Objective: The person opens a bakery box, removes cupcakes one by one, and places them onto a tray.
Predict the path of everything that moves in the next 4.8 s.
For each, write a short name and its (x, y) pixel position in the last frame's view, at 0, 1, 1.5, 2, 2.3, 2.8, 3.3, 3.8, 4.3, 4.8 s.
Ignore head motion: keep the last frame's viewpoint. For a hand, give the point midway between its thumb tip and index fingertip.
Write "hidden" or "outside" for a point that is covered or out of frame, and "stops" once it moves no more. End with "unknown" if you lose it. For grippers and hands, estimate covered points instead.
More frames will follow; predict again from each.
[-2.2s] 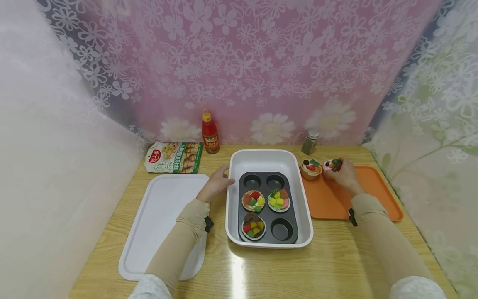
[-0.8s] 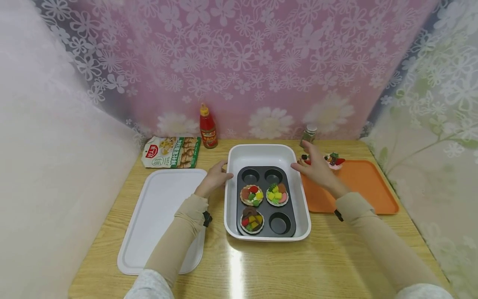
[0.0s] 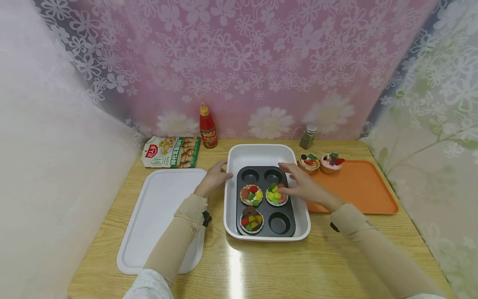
cupcake with yellow and green fruit topping: (276, 194) (275, 195) (275, 195) (275, 195) (276, 195) (277, 190) (279, 184) (284, 178) (294, 170) (307, 162)
right hand: (283, 176) (276, 194) (276, 195) (278, 195) (278, 193) (278, 189) (281, 185) (285, 178) (295, 170) (308, 162)

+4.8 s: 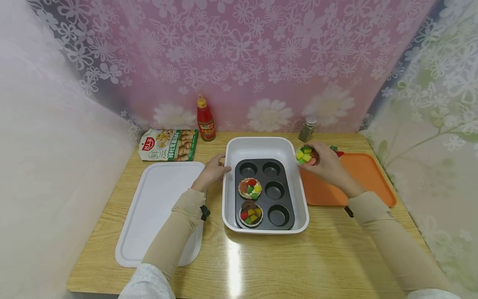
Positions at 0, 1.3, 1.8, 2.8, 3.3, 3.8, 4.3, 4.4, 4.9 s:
cupcake with yellow and green fruit topping: (306, 156) (350, 140) (361, 146) (354, 155) stops
right hand: (307, 156) (349, 138) (360, 142) (358, 150) (363, 144) (336, 131) (309, 136) (303, 138) (282, 147)

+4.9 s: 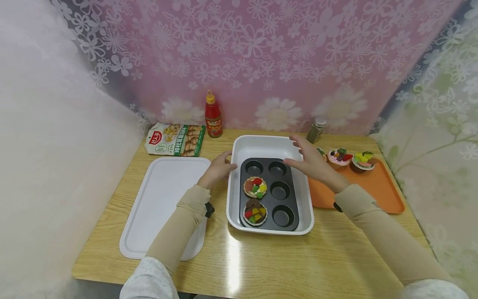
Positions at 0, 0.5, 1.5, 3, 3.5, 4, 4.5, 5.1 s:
tan cupcake with red, green and yellow fruit topping: (255, 187) (255, 187) (255, 187) (254, 188) (254, 188) (255, 188) (257, 182) (275, 161)
right hand: (291, 148) (276, 160) (259, 183) (257, 190) (257, 189) (257, 191) (260, 183) (275, 164)

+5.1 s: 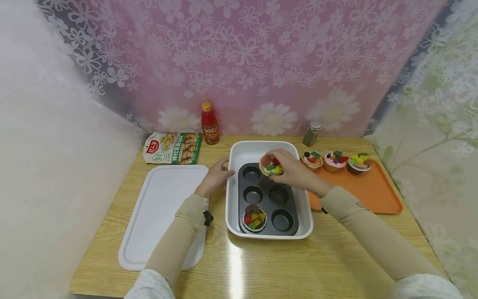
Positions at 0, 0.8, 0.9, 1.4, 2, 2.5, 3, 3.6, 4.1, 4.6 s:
tan cupcake with red, green and yellow fruit topping: (271, 165) (303, 158) (308, 157) (321, 158) (330, 166) (329, 176) (328, 181) stops
right hand: (272, 168) (303, 157) (308, 156) (320, 157) (330, 163) (327, 176) (326, 181) (327, 175) (333, 144) (311, 144)

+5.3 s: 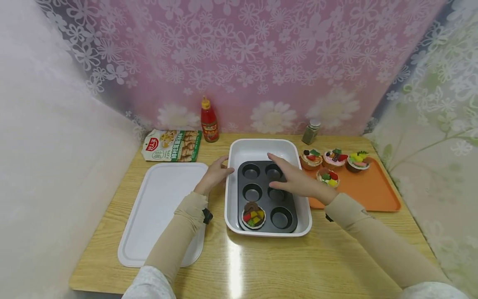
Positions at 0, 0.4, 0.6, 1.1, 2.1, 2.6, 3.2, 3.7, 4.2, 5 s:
chocolate cupcake with diced fruit topping: (253, 217) (253, 217) (253, 217) (253, 217) (252, 218) (252, 218) (254, 213) (263, 189) (291, 169) (346, 162)
right hand: (273, 169) (263, 189) (260, 198) (258, 210) (254, 218) (254, 219) (254, 213) (265, 190) (292, 170) (346, 160)

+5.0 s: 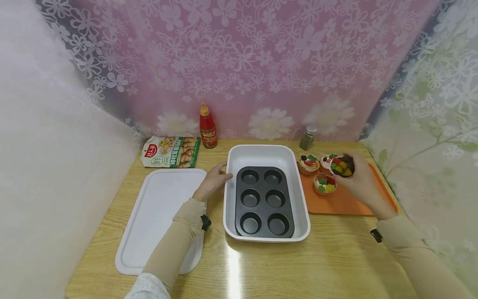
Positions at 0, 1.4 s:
chocolate cupcake with diced fruit topping: (342, 166) (350, 181)
right hand: (342, 164) (351, 176)

